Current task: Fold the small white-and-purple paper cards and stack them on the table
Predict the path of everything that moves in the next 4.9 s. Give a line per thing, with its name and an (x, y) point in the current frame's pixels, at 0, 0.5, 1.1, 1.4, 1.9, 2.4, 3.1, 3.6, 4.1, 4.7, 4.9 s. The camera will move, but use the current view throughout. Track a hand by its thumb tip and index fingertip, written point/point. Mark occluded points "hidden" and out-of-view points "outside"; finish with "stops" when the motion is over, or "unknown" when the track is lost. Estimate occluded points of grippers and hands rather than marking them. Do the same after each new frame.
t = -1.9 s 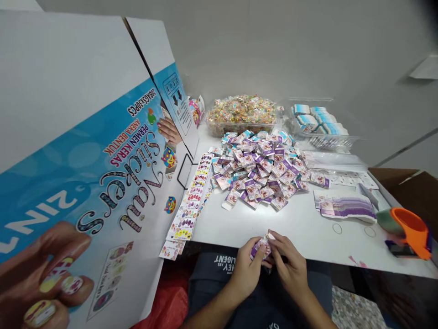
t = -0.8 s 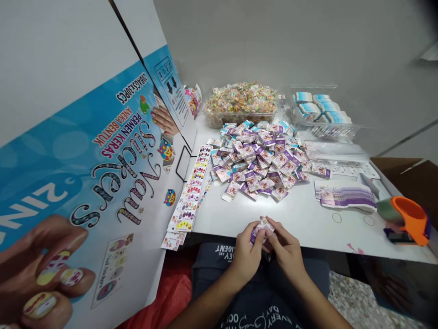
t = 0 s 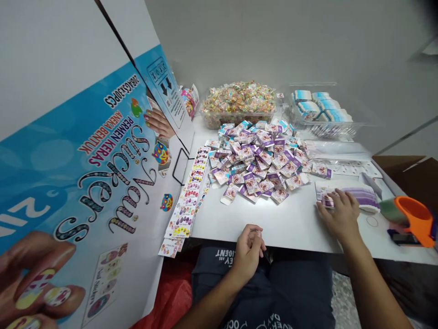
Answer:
white-and-purple paper card: (287, 196) (299, 196) stops
white-and-purple paper card: hidden (339, 196) (263, 256) (262, 265) (258, 261) (263, 275) (271, 245) (270, 244) (266, 243) (279, 156) hidden
left hand: (261, 230)/(262, 233) (264, 231)/(266, 237) (255, 246)/(267, 248) (260, 250)/(268, 270) (262, 248)/(268, 263) (266, 255)/(275, 258) (275, 240)/(279, 238) (276, 243)/(274, 234) (270, 241)/(273, 231) (264, 235)/(258, 224) (265, 234)/(260, 226)
right hand: (320, 202)/(323, 196) (329, 202)/(325, 200) (273, 253)/(263, 237) (267, 261)/(265, 261) (268, 261)/(266, 260) (268, 265)/(265, 273) (281, 244)/(285, 222) (279, 232)/(273, 227) (276, 234)/(268, 225) (310, 179)/(308, 161) (334, 180)/(333, 169)

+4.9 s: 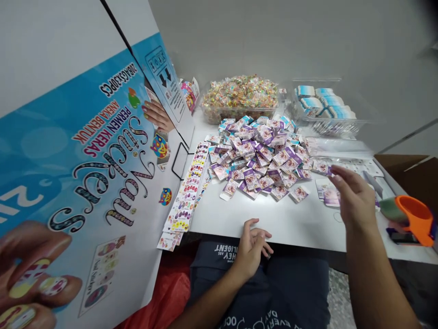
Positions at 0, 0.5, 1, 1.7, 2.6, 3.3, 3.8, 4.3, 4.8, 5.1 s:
white-and-purple paper card: hidden (343, 195) (328, 214) (303, 219) (295, 220) (272, 244) (270, 227) (261, 243) (267, 229) (271, 230)
left hand: (264, 229)/(259, 222) (267, 228)/(265, 228) (266, 229)/(264, 225) (266, 234)/(266, 233) (272, 224)/(274, 230) (272, 229)/(271, 231) (268, 220)/(273, 226) (263, 227)/(268, 229) (271, 227)/(275, 225) (274, 229)/(279, 225)
right hand: (336, 177)/(334, 166) (332, 200)/(326, 200) (325, 219)/(323, 215) (308, 227)/(306, 221) (304, 235)/(302, 232) (275, 239)/(273, 229) (268, 236)/(264, 231) (270, 243)/(262, 230) (279, 228)/(271, 219) (282, 220)/(277, 218)

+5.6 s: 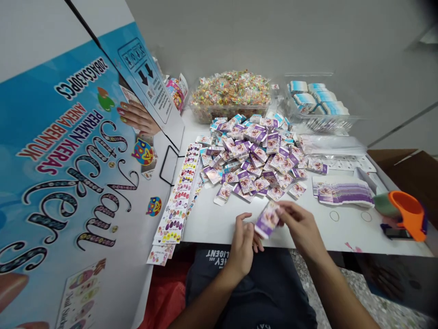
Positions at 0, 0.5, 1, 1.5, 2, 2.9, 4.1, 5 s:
white-and-purple paper card: hidden hidden hidden (332, 195) (262, 242) (263, 250) (260, 260) (257, 265)
left hand: (249, 221)/(252, 217) (247, 221)/(252, 219) (250, 222)/(256, 222) (257, 223)/(260, 226) (255, 222)/(277, 234) (264, 233)/(272, 242) (257, 233)/(262, 240) (258, 231)/(264, 244)
right hand: (276, 209)/(273, 203) (318, 198)/(319, 187) (327, 198)/(321, 198) (323, 198)/(320, 196) (279, 273)/(265, 273) (267, 245)/(260, 245) (264, 251)/(257, 246) (262, 252)/(254, 249)

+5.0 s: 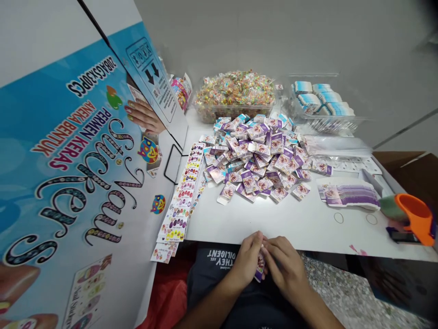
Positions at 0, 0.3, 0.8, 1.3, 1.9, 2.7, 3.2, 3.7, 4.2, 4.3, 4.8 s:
white-and-purple paper card: (261, 265) (260, 264) (286, 169) hidden hidden hidden hidden hidden hidden hidden hidden
white-and-purple paper card: hidden hidden hidden hidden (334, 195) (266, 268) (260, 255) (268, 247) (264, 243) (264, 243) (271, 245)
left hand: (261, 231)/(268, 244) (261, 236)/(262, 240) (245, 221)/(258, 223) (248, 223)/(261, 227) (263, 225)/(269, 233) (268, 250)/(277, 279) (258, 237)/(265, 242) (271, 240)/(275, 243) (272, 240)/(268, 229) (271, 240)/(269, 229) (284, 265)/(275, 223)
right hand: (266, 252)/(258, 249) (263, 256)/(255, 247) (302, 203)/(296, 192) (324, 204)/(325, 196) (329, 211)/(323, 204) (275, 260)/(267, 265) (267, 251)/(261, 243) (275, 239)/(271, 245) (275, 239)/(270, 224) (277, 235)/(272, 223) (280, 228)/(275, 222)

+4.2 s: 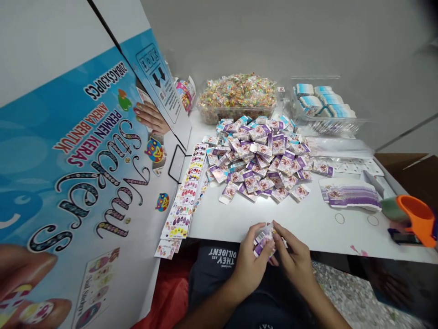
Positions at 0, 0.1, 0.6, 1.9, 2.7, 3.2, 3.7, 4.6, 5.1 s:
white-and-purple paper card: (265, 241) (265, 241) (272, 243) (266, 240) (286, 162) hidden hidden hidden hidden
white-and-purple paper card: hidden hidden hidden hidden hidden hidden (335, 193) (271, 259) (262, 250)
left hand: (272, 238)/(269, 228) (272, 238)/(270, 228) (284, 263)/(276, 222) (273, 247)/(265, 223) (265, 234)/(258, 218) (267, 234)/(264, 223) (269, 237)/(268, 236) (274, 254)/(277, 261) (266, 236)/(268, 244)
right hand: (276, 238)/(271, 223) (278, 233)/(273, 222) (281, 226)/(276, 221) (270, 231)/(266, 226) (297, 165)/(290, 166) (329, 203)/(329, 195) (335, 197)/(332, 195) (279, 261)/(273, 251) (265, 248)/(261, 247)

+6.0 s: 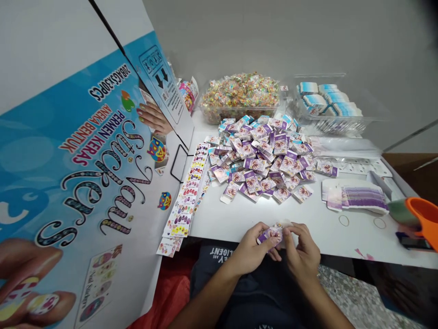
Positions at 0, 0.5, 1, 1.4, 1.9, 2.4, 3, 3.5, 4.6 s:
white-and-purple paper card: hidden hidden hidden hidden hidden (338, 200) (262, 246) (259, 264) (263, 251)
left hand: (281, 238)/(275, 236) (277, 235)/(279, 234) (275, 234)/(278, 231) (272, 231)/(271, 228) (279, 238)/(269, 226) (284, 241)/(271, 227) (261, 229)/(272, 238) (261, 236)/(275, 260) (261, 231)/(264, 234)
right hand: (283, 233)/(283, 227) (282, 223)/(280, 221) (280, 227)/(276, 218) (279, 221)/(275, 214) (328, 195)/(333, 182) (334, 204)/(329, 199) (274, 277)/(266, 264) (265, 255)/(264, 259) (265, 241)/(265, 242)

